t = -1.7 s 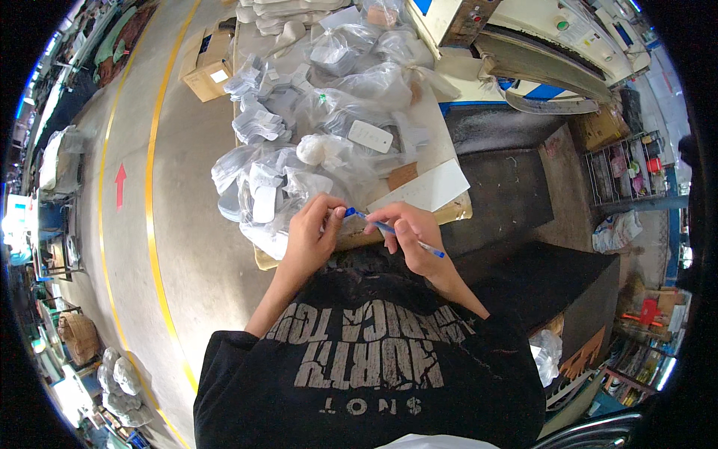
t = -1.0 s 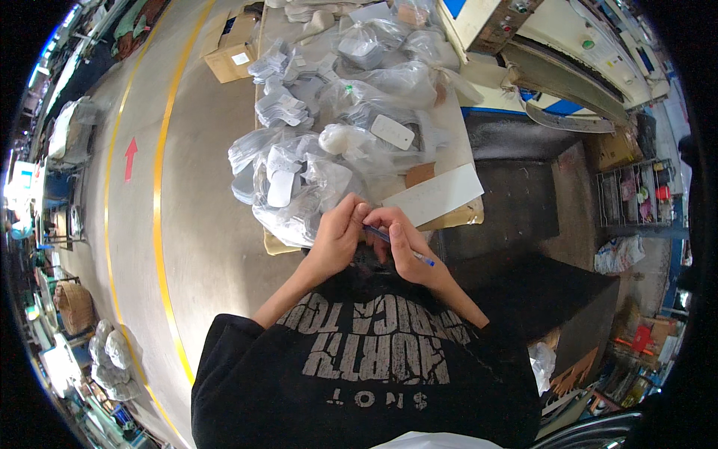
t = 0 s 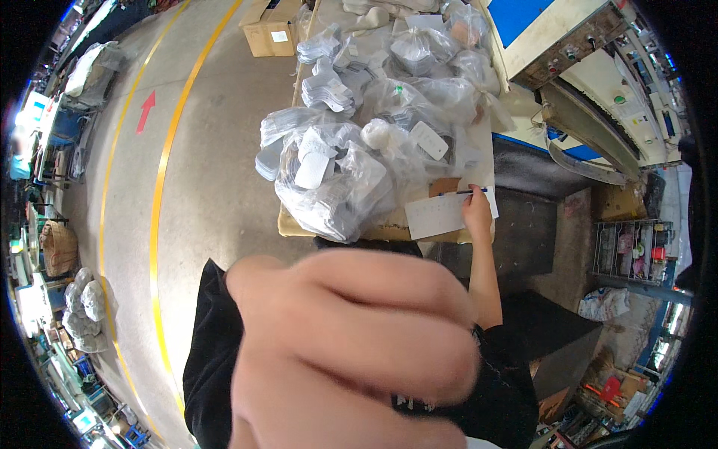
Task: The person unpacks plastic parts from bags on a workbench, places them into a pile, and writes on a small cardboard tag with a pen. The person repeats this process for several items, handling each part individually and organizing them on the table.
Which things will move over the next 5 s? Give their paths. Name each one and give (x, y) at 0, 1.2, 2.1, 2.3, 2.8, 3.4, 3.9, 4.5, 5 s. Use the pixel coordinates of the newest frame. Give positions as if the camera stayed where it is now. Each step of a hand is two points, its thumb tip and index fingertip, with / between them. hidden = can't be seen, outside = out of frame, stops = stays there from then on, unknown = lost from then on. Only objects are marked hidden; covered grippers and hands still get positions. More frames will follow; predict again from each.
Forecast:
clear plastic bag of parts: (331, 182) (326, 176) (352, 180) (352, 192) (353, 198) (367, 194) (363, 201) (382, 204) (375, 203)
banded stack of grey oblong pieces: hidden hidden hidden (378, 176) (378, 176) (367, 180) (406, 193) (325, 187) (298, 199)
banded stack of grey oblong pieces: hidden hidden hidden hidden hidden hidden hidden (394, 186) (383, 198)
left hand: (460, 389)/(474, 377) (255, 142)/(266, 141) (232, 153)/(244, 149) (256, 205)/(258, 172) (267, 219)/(274, 169) (289, 207)/(299, 163) (311, 180)/(330, 166) (288, 159)/(314, 136) (254, 174)/(297, 144)
right hand: (470, 197)/(473, 187) (337, 192)/(328, 167) (442, 208)/(436, 202) (419, 213)/(415, 208) (382, 196)/(399, 183) (366, 194)/(383, 167) (403, 226)/(398, 218) (398, 227)/(388, 213) (393, 198)/(383, 186)

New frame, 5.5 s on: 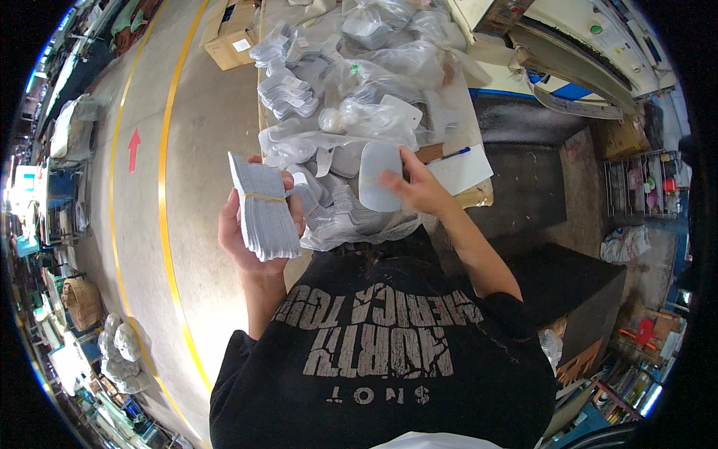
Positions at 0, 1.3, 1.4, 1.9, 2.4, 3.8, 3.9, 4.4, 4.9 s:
clear plastic bag of parts: (342, 193) (364, 195) (360, 194) (356, 189) (348, 190) (335, 193) (335, 193) (333, 191) (339, 195)
banded stack of grey oblong pieces: (264, 208) (467, 171) (482, 150) (467, 104) (470, 108) (476, 108) stops
banded stack of grey oblong pieces: (380, 176) (423, 161) (454, 150) (462, 128) (463, 129) (470, 129) stops
left hand: (226, 192)/(259, 155) (253, 184)/(283, 134) (231, 179)/(265, 135) (204, 194)/(240, 156) (204, 191)/(241, 156) (233, 187)/(267, 178) (235, 187)/(265, 177) (226, 192)/(260, 180) (237, 192)/(273, 179)
right hand: (382, 174)/(380, 157) (491, 170)/(460, 142) (495, 151)/(477, 132) (471, 103)/(460, 104) (474, 108)/(479, 107) (318, 191)/(339, 183) (317, 192)/(340, 181) (298, 203)/(309, 170) (291, 197)/(304, 164)

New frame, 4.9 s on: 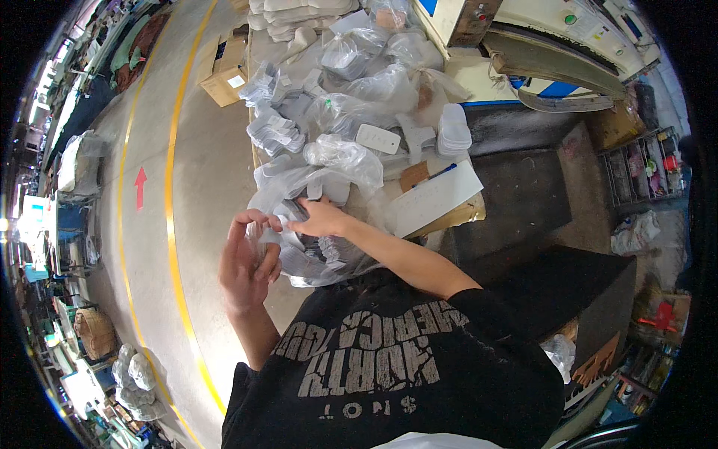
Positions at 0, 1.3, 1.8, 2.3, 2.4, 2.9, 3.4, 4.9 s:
banded stack of grey oblong pieces: (294, 214) (327, 221) (322, 222) (329, 221) (342, 224) (413, 231) (466, 188) (457, 193)
left hand: (229, 229)/(259, 217) (236, 218)/(259, 212) (239, 221)/(262, 211) (236, 218)/(257, 206) (234, 216)/(257, 206) (241, 209)/(259, 199) (235, 213)/(252, 201) (213, 222)/(242, 210)
right hand: (288, 229)/(299, 197) (337, 242)/(344, 205) (332, 244)/(325, 210) (350, 239)/(338, 205) (359, 243)/(352, 206) (429, 232)/(424, 214) (464, 205)/(480, 185) (390, 204)/(387, 192)

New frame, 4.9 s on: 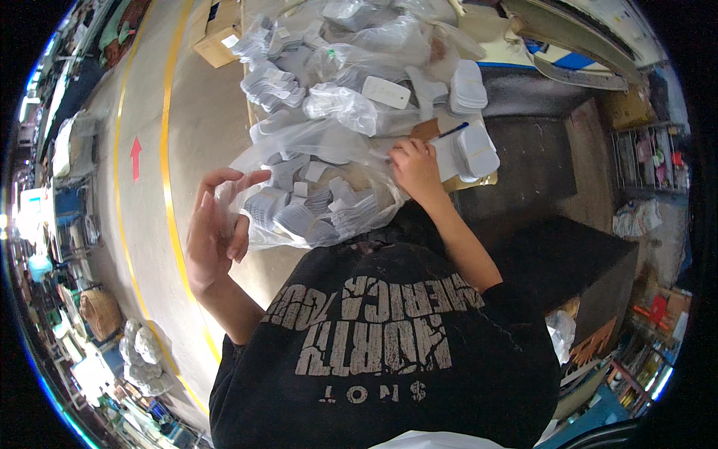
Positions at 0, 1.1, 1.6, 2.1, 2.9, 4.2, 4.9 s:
clear plastic bag of parts: (314, 189) (295, 191) (295, 188) (285, 189) stops
bunch of flat grey pieces, one perforated: hidden hidden (280, 178) (323, 193) (329, 178) (332, 182) (332, 174)
left hand: (201, 188)/(234, 172) (191, 185)/(219, 167) (195, 190)/(218, 173) (272, 183)/(298, 173) (287, 172)/(314, 155) (315, 190)/(319, 156) (280, 170)/(316, 152)
right hand: (396, 161)/(393, 149) (298, 176)/(283, 162) (298, 190)/(291, 179) (346, 192)/(325, 192) (346, 192)/(320, 164) (352, 191)/(343, 181) (361, 196)/(356, 182)

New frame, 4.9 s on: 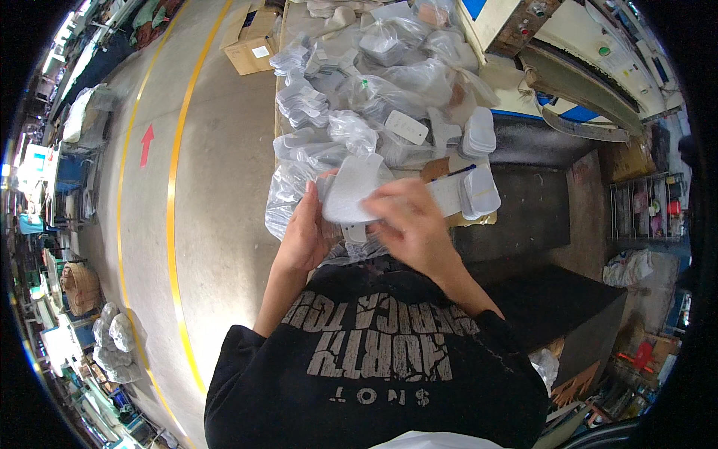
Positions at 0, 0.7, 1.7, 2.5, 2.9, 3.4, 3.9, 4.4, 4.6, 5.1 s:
clear plastic bag of parts: (316, 205) (328, 206) (315, 195) (319, 207) (328, 208) (335, 205) (344, 200) (340, 199) stops
bunch of flat grey pieces, one perforated: (353, 193) (361, 180) (327, 77) stops
banded stack of grey oblong pieces: hidden hidden (301, 230) (325, 221) (320, 234) (372, 201) (486, 189) (487, 186) stops
left hand: (310, 180)/(344, 170) (316, 191)/(330, 174) (248, 213)/(253, 188) (198, 243)/(228, 178) (209, 238)/(248, 177) (223, 209)/(249, 159) (230, 190)/(260, 146) (222, 201)/(257, 152) (236, 202)/(270, 164) (236, 207)/(270, 168)
right hand: (382, 215)/(381, 202) (378, 161)/(374, 161) (358, 107)/(354, 103) (335, 238)/(350, 212) (319, 241)/(328, 206) (380, 200)/(381, 173) (493, 171)/(492, 160) (487, 177)/(509, 154) (459, 162)/(461, 145) (293, 241)/(269, 219)

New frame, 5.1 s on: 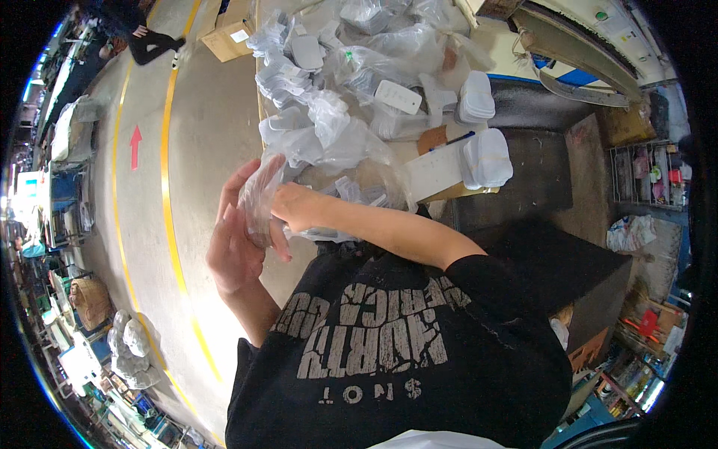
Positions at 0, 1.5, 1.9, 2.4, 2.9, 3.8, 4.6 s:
clear plastic bag of parts: (328, 185) (328, 183) (319, 190) (318, 187) (336, 178) (315, 184) (308, 188)
banded stack of grey oblong pieces: (280, 213) (485, 89) stops
stack of grey curved pieces: hidden hidden (336, 153) (367, 157) (434, 179) (438, 175) (438, 175)
bundle of grey angular pieces: hidden (365, 213) (365, 213) (365, 213) (365, 213) (358, 208) (349, 206)
left hand: (219, 207)/(252, 158) (217, 191)/(250, 148) (215, 213)/(242, 168) (207, 202)/(222, 151) (212, 189)/(223, 132) (189, 258)/(178, 167) (176, 256)/(163, 196)
right hand: (289, 227)/(262, 208) (424, 93)/(414, 93) (352, 155)/(327, 141) (371, 169)/(362, 133) (423, 182)/(444, 158) (374, 210)/(366, 182) (360, 209)/(366, 194)

